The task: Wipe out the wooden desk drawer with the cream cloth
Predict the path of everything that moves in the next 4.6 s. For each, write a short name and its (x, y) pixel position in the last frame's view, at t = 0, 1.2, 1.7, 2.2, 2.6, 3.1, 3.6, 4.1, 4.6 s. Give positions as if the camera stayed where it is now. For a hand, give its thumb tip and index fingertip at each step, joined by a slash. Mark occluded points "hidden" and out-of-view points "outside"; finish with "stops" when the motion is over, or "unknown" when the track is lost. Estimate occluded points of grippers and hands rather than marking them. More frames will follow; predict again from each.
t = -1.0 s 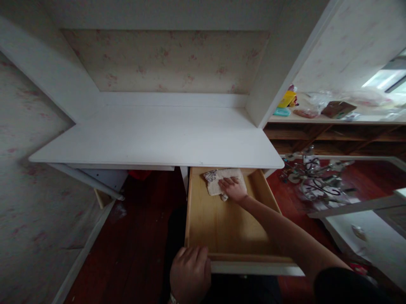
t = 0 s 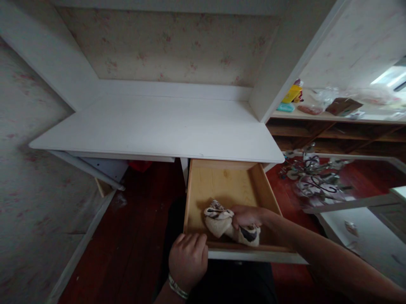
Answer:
cream cloth: hidden (184, 209) (185, 179) (201, 243) (274, 248) (283, 224) (254, 178) (264, 201) (201, 226)
wooden drawer with white front: (233, 208) (234, 208) (231, 207) (237, 213) (235, 206) (231, 206) (234, 206) (232, 206) (222, 167)
left hand: (201, 241)/(206, 241) (202, 242)/(206, 244) (196, 251)/(205, 246) (189, 247)/(196, 241) (210, 227)/(212, 219) (212, 231)/(214, 227) (211, 230)/(214, 228) (212, 234)/(218, 229) (199, 264)/(210, 259)

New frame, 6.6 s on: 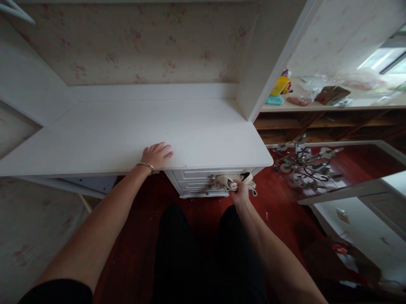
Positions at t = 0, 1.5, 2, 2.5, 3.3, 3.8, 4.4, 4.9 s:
cream cloth: (231, 182) (180, 183) (217, 183) (233, 176) (191, 185) (196, 182) (203, 177) (181, 185)
right hand: (232, 180)/(234, 178) (175, 176)/(176, 170) (216, 178)/(218, 174) (225, 171)/(225, 166) (186, 182)/(189, 178) unknown

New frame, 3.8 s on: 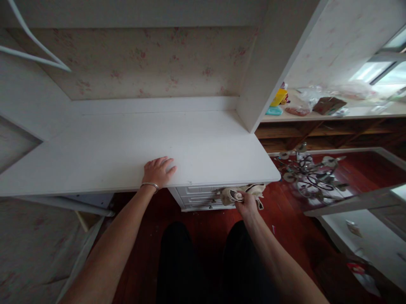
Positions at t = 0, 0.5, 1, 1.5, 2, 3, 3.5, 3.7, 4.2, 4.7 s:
cream cloth: (201, 197) (208, 193) (185, 200) (236, 196) (250, 196) (187, 150) stops
left hand: (174, 168)/(173, 160) (174, 168)/(173, 161) (174, 168)/(173, 161) (174, 168)/(173, 161) (174, 168)/(173, 161) (174, 168)/(172, 161) (164, 162)/(163, 155) stops

